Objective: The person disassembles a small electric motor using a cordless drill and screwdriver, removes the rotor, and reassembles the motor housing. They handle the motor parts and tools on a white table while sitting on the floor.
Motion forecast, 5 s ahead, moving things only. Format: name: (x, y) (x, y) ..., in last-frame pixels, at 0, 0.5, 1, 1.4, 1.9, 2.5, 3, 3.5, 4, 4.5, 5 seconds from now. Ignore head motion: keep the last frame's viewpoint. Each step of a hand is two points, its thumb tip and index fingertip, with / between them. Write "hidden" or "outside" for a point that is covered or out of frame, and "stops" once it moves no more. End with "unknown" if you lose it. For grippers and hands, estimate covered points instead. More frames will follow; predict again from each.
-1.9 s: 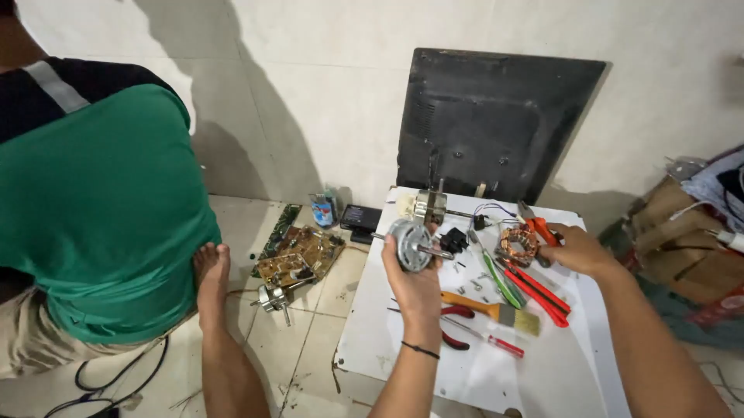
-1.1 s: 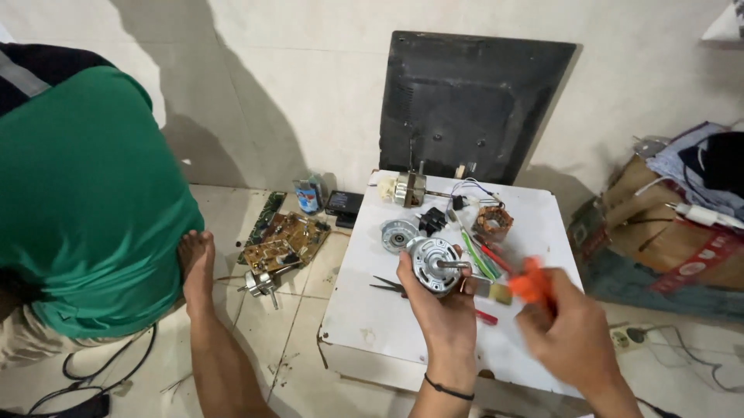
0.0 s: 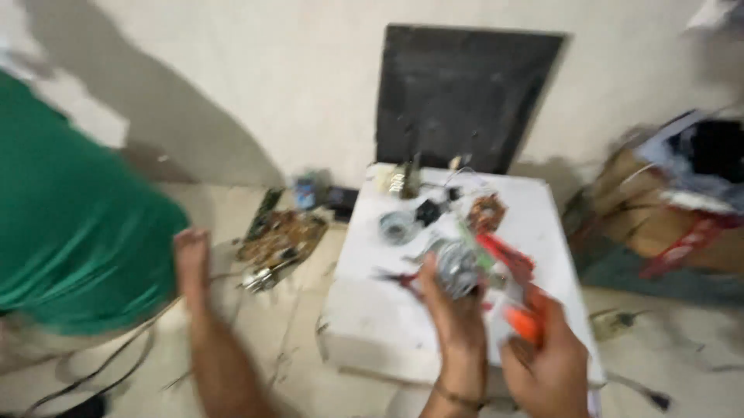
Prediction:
silver motor housing with rotor and shaft: (455, 268) (454, 269) (456, 267) (456, 293) (454, 296) (456, 299) (480, 320) (489, 323) (493, 325) (486, 336) (487, 345)
orange-handled combination pliers: (522, 316) (526, 319) (527, 307) (577, 314) (575, 312) (565, 281) (562, 288) stops
left hand: (434, 255)/(448, 255) (418, 259)/(443, 253) (419, 263)/(450, 255) (416, 286)/(472, 270) (409, 282)/(475, 279) (478, 317)/(421, 273) (516, 352)/(466, 284) (516, 353)/(477, 285) (512, 365)/(485, 292) (484, 390)/(474, 293) (496, 399)/(487, 292)
right hand: (522, 342)/(541, 315) (590, 343)/(581, 318) (519, 345)/(528, 325) (535, 338)/(537, 326) (536, 329)/(531, 323) (541, 298)/(588, 293) (548, 302)/(585, 296) (545, 303)/(586, 303) (502, 355)/(501, 287) (513, 352)/(521, 313) (505, 362)/(507, 340)

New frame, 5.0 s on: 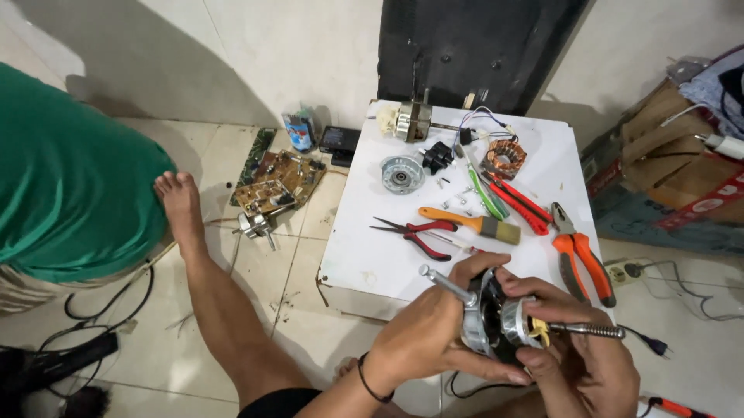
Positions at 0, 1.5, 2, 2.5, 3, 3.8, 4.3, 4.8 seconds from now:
silver motor housing with rotor and shaft: (505, 319) (496, 320) (488, 305) (466, 269) (469, 229) (473, 192) (464, 195) (475, 203)
left hand: (515, 382)/(506, 257) (503, 381)/(495, 262) (497, 349)/(506, 265) (472, 309)/(488, 232) (474, 253)/(490, 190) (477, 218)/(492, 165) (479, 225)/(489, 162) (478, 234)/(490, 174)
right hand: (526, 339)/(528, 313) (534, 350)/(543, 280) (504, 331)/(486, 278) (484, 300)/(484, 257) (480, 245)/(470, 227) (482, 216)/(479, 196) (487, 212)/(480, 195) (478, 224)/(476, 216)

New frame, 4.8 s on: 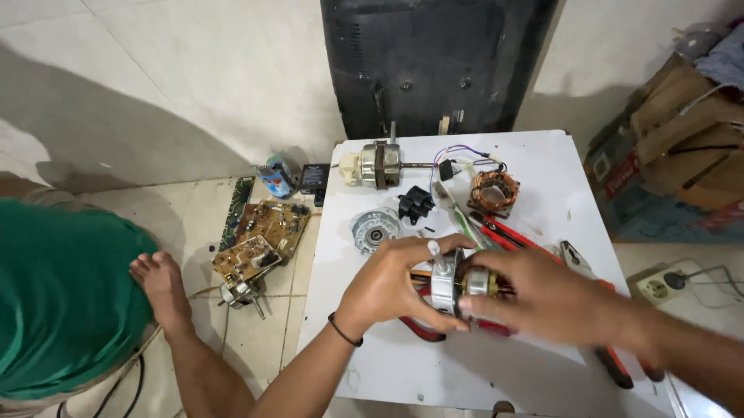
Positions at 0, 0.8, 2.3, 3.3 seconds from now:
silver motor housing with rotor and shaft: (457, 282) (444, 382) outside (456, 406)
left hand: (465, 331)/(469, 248) outside/(478, 363) outside/(481, 351) outside/(460, 341)
right hand: (465, 307)/(463, 290) (480, 380)/(478, 363) outside/(469, 403) outside/(474, 364)

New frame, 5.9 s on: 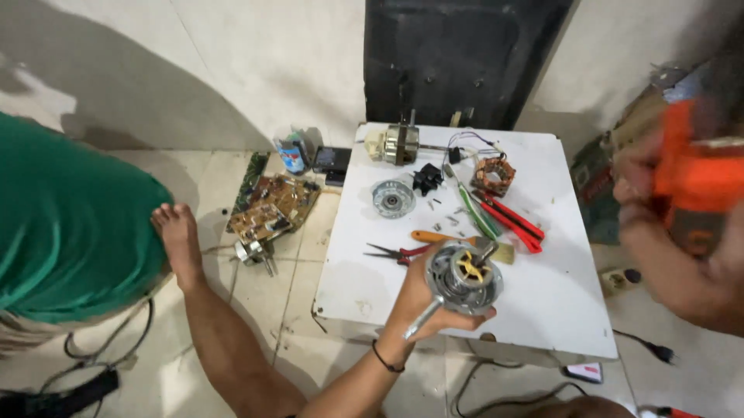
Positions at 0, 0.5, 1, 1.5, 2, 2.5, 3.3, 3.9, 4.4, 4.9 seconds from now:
silver motor housing with rotor and shaft: (464, 278) (468, 273) (475, 285) (465, 264) (470, 262) (478, 262) (483, 251) (484, 243) (468, 170) (452, 172)
orange-handled combination pliers: (695, 168) (673, 193) (539, 249) (551, 216) (565, 183) (546, 207) (589, 201) (617, 217) (546, 148) (500, 158)
left hand: (489, 313)/(474, 250) (491, 310)/(482, 251) (496, 320)/(482, 246) (488, 300)/(470, 254) (496, 298)/(477, 239) (504, 297)/(473, 212) (513, 284)/(480, 218) (517, 274)/(473, 201) (482, 188)/(461, 135) (465, 186)/(447, 137)
right hand: (612, 183)/(613, 194) (620, 241)/(616, 159) (596, 262)/(572, 208) (580, 253)/(578, 195) (536, 228)/(527, 218) (493, 237)/(493, 221) (517, 228)/(527, 210) (538, 235)/(563, 218) (500, 163)/(509, 152) (471, 177)/(480, 159)

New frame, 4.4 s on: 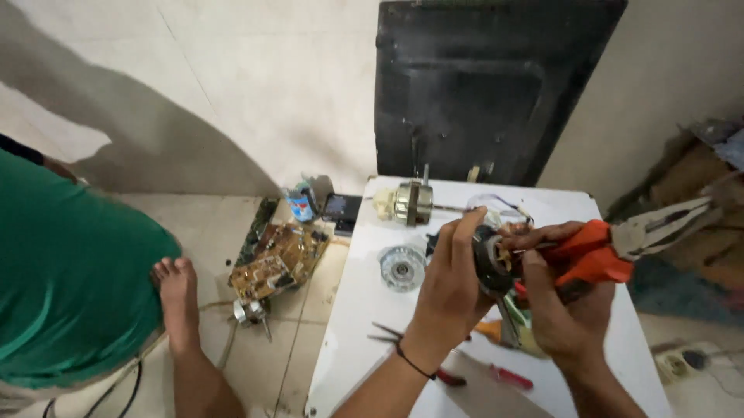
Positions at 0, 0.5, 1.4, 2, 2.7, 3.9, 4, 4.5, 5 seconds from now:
silver motor housing with rotor and shaft: (493, 257) (472, 249) (431, 233) (437, 226) (449, 234) (443, 235) (449, 231) (480, 254) (474, 251)
orange-handled combination pliers: (596, 252) (534, 244) (583, 258) (587, 282) stops
left hand: (510, 277)/(482, 216) (489, 265)/(466, 212) (414, 227)/(422, 231) (455, 232)/(418, 232) (478, 252)/(424, 242) (467, 249)/(421, 238) (478, 257)/(427, 235) (501, 267)/(476, 238) (486, 254)/(486, 246)
right hand: (532, 251)/(544, 240) (495, 256)/(505, 234) (565, 262)/(620, 254) (459, 278)/(476, 246) (465, 278)/(471, 269) (473, 267)/(474, 268) (469, 269)/(476, 266) (501, 266)/(516, 249) (502, 262)/(504, 247)

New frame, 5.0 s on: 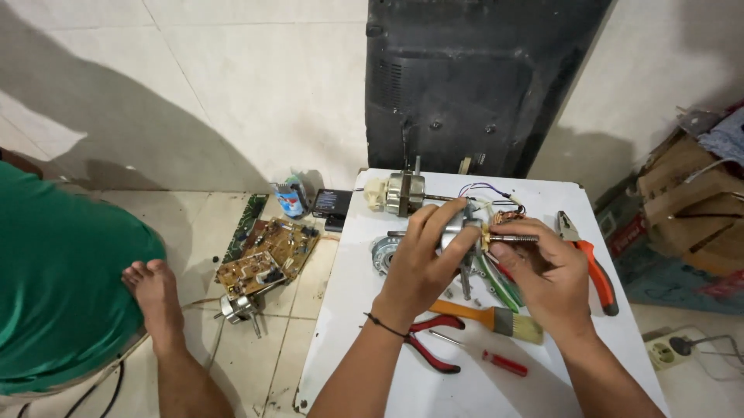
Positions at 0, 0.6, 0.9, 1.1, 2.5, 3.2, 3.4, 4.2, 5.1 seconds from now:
silver motor housing with rotor and shaft: (464, 237) (461, 244) (450, 226) (452, 237) (458, 239) (460, 235) (458, 240) (460, 244) (467, 249)
left hand: (475, 240)/(476, 230) (463, 236)/(465, 224) (450, 234)/(455, 219) (431, 228)/(453, 218) (461, 236)/(475, 227) (461, 236)/(483, 231) (462, 238)/(478, 230) (461, 251)/(479, 231) (482, 260)/(465, 211)
right hand: (491, 246)/(493, 232) (507, 242)/(509, 227) (534, 229)/(530, 217) (543, 229)/(542, 214) (488, 253)/(492, 229) (489, 252)/(496, 232) (491, 252)/(497, 232) (477, 265)/(483, 234) (461, 276)/(494, 228)

